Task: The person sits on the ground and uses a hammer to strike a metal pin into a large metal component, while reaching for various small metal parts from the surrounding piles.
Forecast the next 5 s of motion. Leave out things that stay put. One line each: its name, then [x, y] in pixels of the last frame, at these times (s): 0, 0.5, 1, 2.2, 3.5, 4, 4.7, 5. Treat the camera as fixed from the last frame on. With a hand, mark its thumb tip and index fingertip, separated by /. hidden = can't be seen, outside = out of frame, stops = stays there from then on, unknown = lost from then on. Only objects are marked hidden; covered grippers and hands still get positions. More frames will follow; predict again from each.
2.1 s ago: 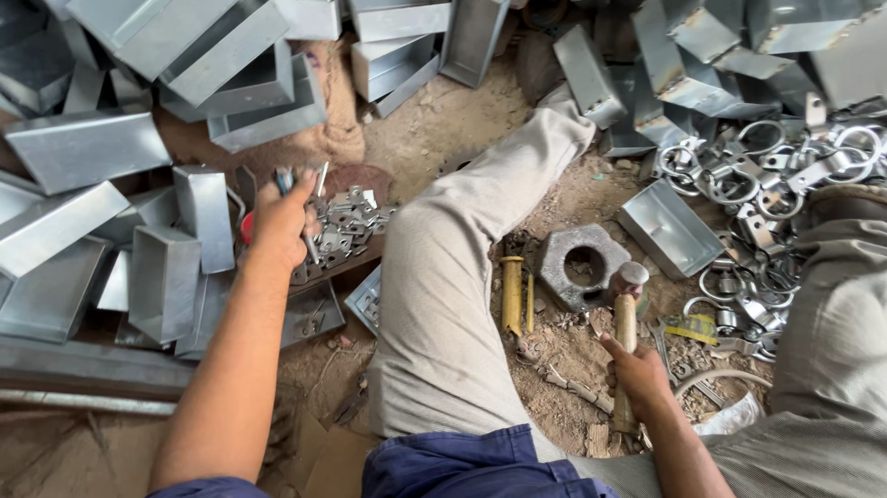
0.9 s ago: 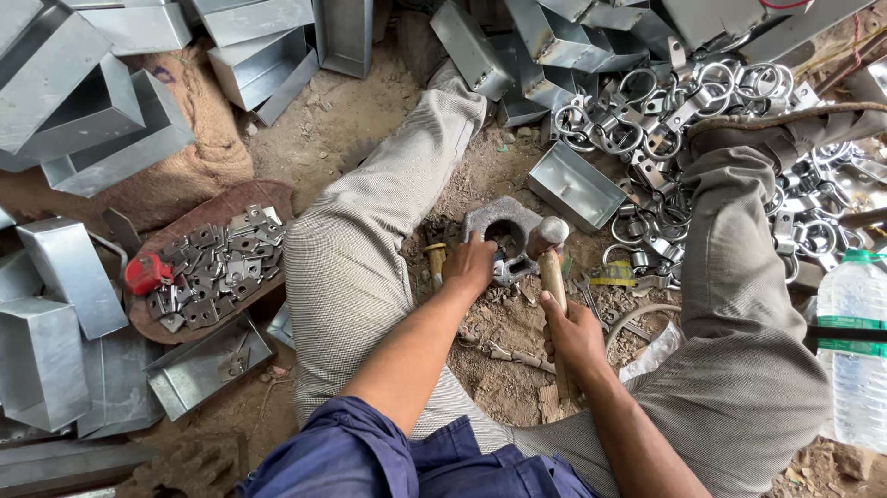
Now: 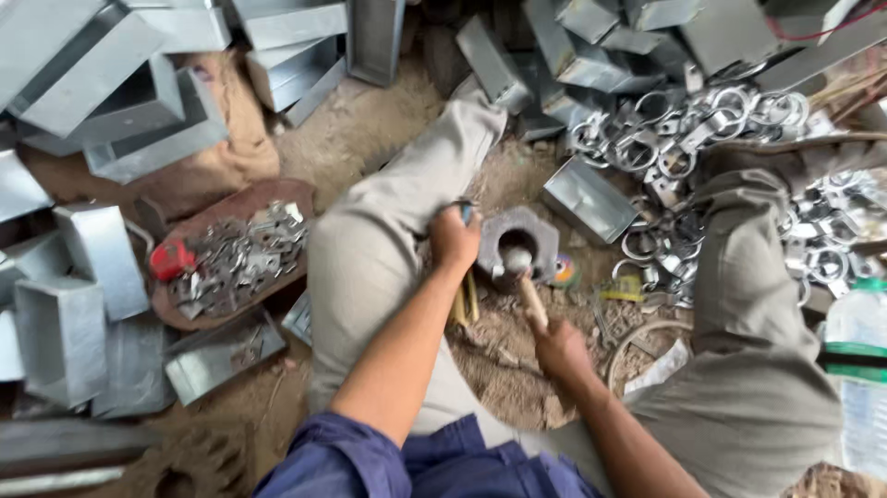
hammer with wooden handle: [534, 304] [584, 290] [617, 278] [616, 275] [591, 299] [588, 302] [617, 275] [614, 258]
steel punch: [464, 214] [496, 264] [536, 264] [539, 239] [531, 268] [539, 269] [528, 249] [523, 254]
left hand: [479, 198]/[468, 200] [481, 277]/[499, 269] [531, 265]/[533, 265] [550, 246]/[551, 233] [556, 283]/[556, 269] [553, 276]/[551, 264] [533, 256]/[530, 242] [535, 261]/[529, 244]
right hand: [529, 308]/[537, 324] [582, 296]/[567, 322] [615, 287]/[593, 311] [618, 283]/[595, 307] [596, 304]/[586, 336] [593, 312]/[590, 338] [586, 290]/[586, 313] [620, 319]/[614, 328]

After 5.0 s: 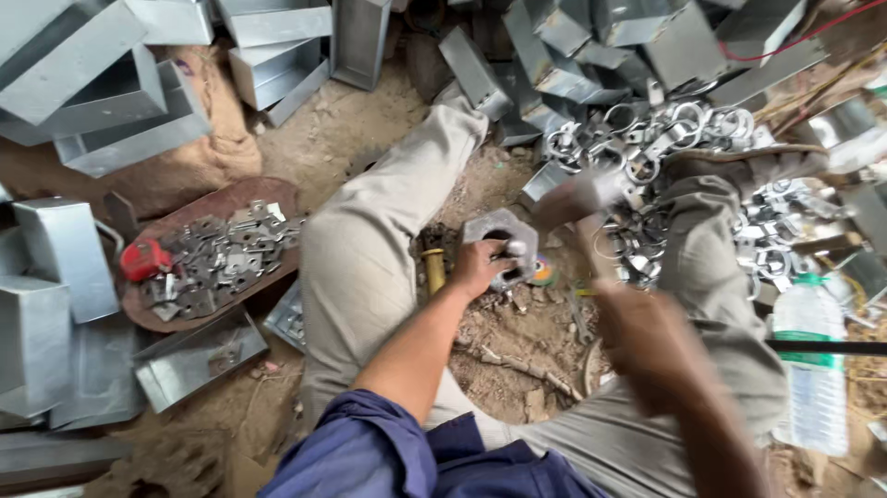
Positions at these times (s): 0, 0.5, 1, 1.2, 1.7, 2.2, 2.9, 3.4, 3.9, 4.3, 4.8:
hammer with wooden handle: [599, 256] [598, 299] [558, 287] [557, 288] [561, 295] [508, 295] [566, 294] [580, 292] [564, 286] [555, 292] [555, 288]
steel punch: [510, 255] [526, 271] [511, 256] [505, 251] [481, 239] [463, 182] [495, 258] [500, 255] [486, 197] [179, 248] [234, 263]
left hand: [521, 261]/[515, 246] [532, 269]/[527, 252] [515, 259]/[508, 243] [512, 268]/[510, 250] [484, 225]/[486, 224] [483, 181]/[480, 188] [487, 268]/[500, 262] [492, 262]/[499, 257] [496, 199]/[483, 204] [216, 231]/[219, 253] [247, 268]/[239, 270]
right hand: [604, 314]/[599, 322] [582, 314]/[583, 336] [561, 305]/[562, 325] [549, 312]/[548, 345] [558, 305]/[550, 334] [506, 308]/[520, 335] [546, 308]/[554, 329] [560, 301]/[572, 320] [545, 304]/[539, 311] [533, 302]/[541, 313] [534, 307]/[547, 321]

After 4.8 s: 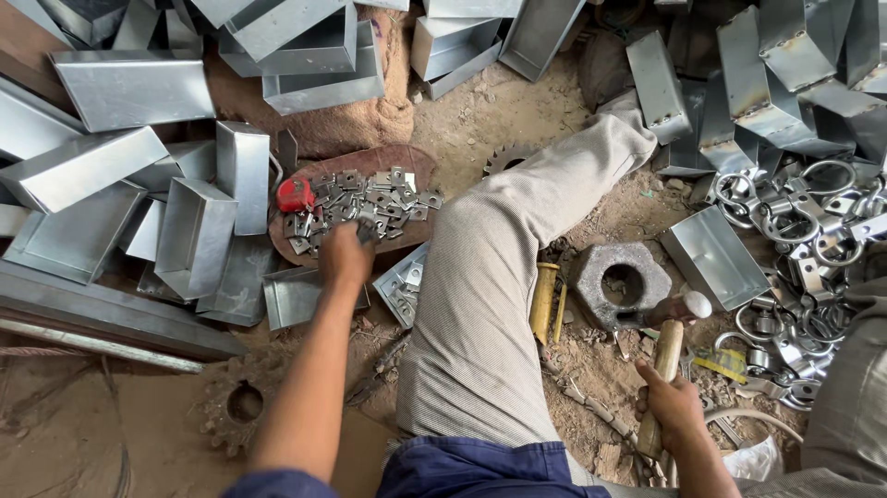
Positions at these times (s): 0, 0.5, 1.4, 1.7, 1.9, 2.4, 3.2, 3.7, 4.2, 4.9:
hammer with wooden handle: [668, 354] [671, 356] [660, 360] [662, 356] [663, 358] [660, 357] [681, 361] [692, 364] [653, 363] [671, 364]
steel punch: [364, 232] [372, 234] [592, 302] [601, 306] [606, 311] [607, 300] [596, 275] [602, 221] [593, 291] [625, 327]
small metal plate with hole: hidden hidden [606, 326] [615, 333] [615, 333] [615, 332] [616, 317] [616, 317] [612, 325] [638, 347]
left hand: [374, 239]/[367, 240] [366, 242]/[365, 232] [603, 325]/[591, 310] [605, 318]/[603, 309] [592, 324]/[598, 323] [605, 320]/[598, 313] [607, 287]/[594, 283] [620, 225]/[606, 229] [581, 307]/[602, 296] [614, 328]/[621, 328]
right hand: [639, 367]/[647, 385] [641, 366]/[651, 381] [638, 361]/[637, 371] [641, 358]/[637, 370] [642, 357]/[637, 369] [639, 361]/[634, 371] [671, 367]/[655, 382] [675, 349]/[657, 369] [653, 368]/[634, 388] [656, 360]/[645, 380]

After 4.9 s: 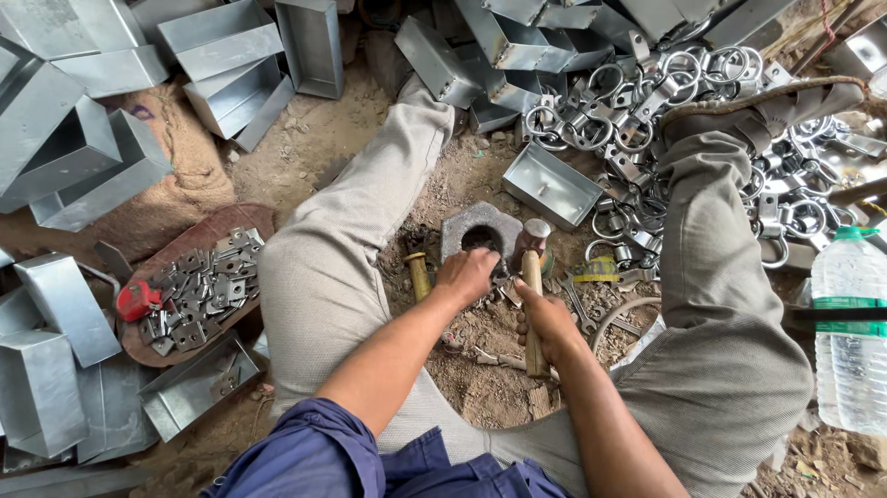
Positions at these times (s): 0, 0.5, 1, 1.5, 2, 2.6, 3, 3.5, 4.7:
hammer with wooden handle: [532, 281] [542, 279] [544, 279] [544, 278] [555, 273] [592, 213] [663, 189] [779, 195] [595, 245]
steel punch: [492, 266] [499, 248] [501, 218] [506, 225] [512, 234] [511, 233] [511, 232] [510, 233] [514, 253]
left hand: [483, 271]/[490, 267] [492, 256]/[498, 252] [513, 220]/[514, 212] [517, 234]/[518, 228] [518, 240]/[515, 224] [520, 245]/[521, 235] [520, 243]/[522, 235] [518, 243]/[522, 236] [522, 258]/[523, 244]
right hand: [518, 283]/[520, 304] [523, 283]/[526, 303] [524, 282]/[529, 299] [525, 284]/[530, 301] [548, 276]/[543, 303] [613, 218]/[586, 262] [674, 203]/[629, 246] [811, 230]/[737, 248] [604, 263]/[595, 293]

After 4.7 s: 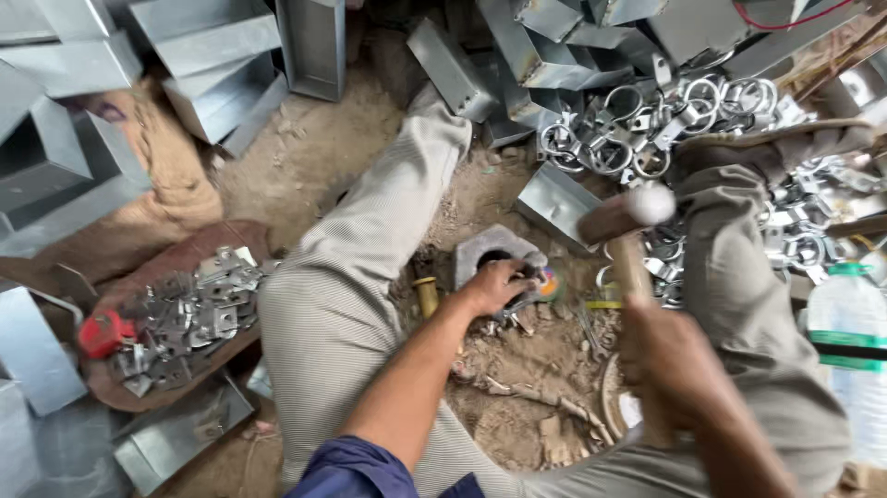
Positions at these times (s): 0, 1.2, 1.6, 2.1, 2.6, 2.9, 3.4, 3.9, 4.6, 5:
hammer with wooden handle: [633, 277] [575, 323] [661, 289] [569, 311] [855, 338] [602, 309] [542, 337] [640, 302] [548, 308] [570, 315]
steel punch: [528, 268] [519, 276] [523, 254] [511, 265] [509, 267] [508, 273] [492, 276] [511, 273] [491, 264] [498, 270]
left hand: [537, 275]/[537, 259] [537, 290]/[535, 275] [533, 270]/[529, 255] [519, 281]/[518, 266] [515, 284]/[513, 266] [514, 283]/[511, 263] [514, 281]/[512, 267] [515, 285]/[507, 264] [511, 283]/[503, 264] [511, 279]/[505, 261]
right hand: [643, 297]/[631, 327] [573, 337]/[564, 357] [665, 324]/[650, 358] [569, 325]/[567, 354] [717, 316]/[674, 328] [608, 346]/[610, 375] [551, 343]/[555, 377] [582, 312]/[586, 336] [546, 332]/[554, 369] [569, 332]/[566, 364]

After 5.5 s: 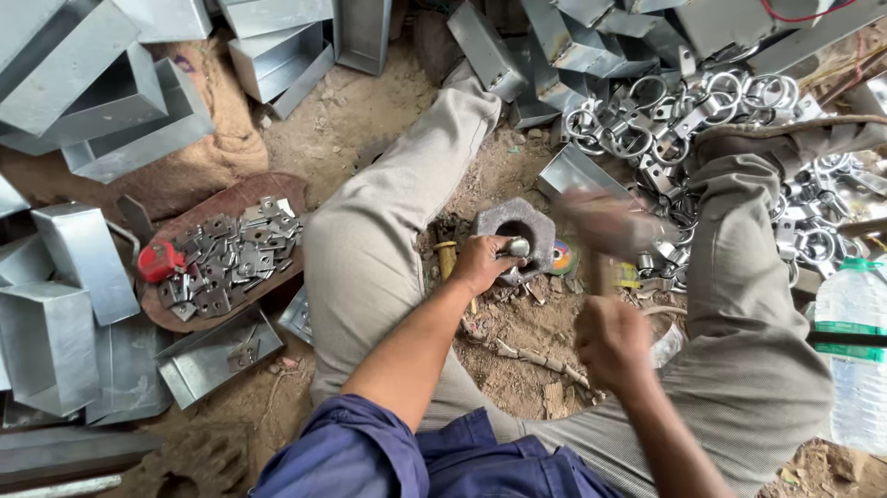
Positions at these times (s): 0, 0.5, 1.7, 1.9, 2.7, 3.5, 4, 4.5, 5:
hammer with wooden handle: [603, 277] [606, 261] [559, 299] [557, 296] [518, 289] [549, 285] [554, 291] stops
steel punch: [513, 250] [501, 234] [470, 244] [467, 234] [457, 185] [490, 245] [504, 252] [499, 252] [496, 251]
left hand: [521, 264]/[518, 246] [516, 248]/[512, 237] [486, 263]/[470, 253] [480, 249]/[468, 247] [470, 183]/[460, 188] [484, 256]/[492, 248] [505, 267]/[497, 264] [508, 262]/[496, 265] [510, 262]/[498, 266]
right hand: [598, 299]/[582, 332] [603, 280]/[597, 311] [557, 313]/[557, 347] [558, 311]/[559, 346] [520, 299]/[519, 329] [547, 296]/[544, 326] [539, 304]/[542, 324] stops

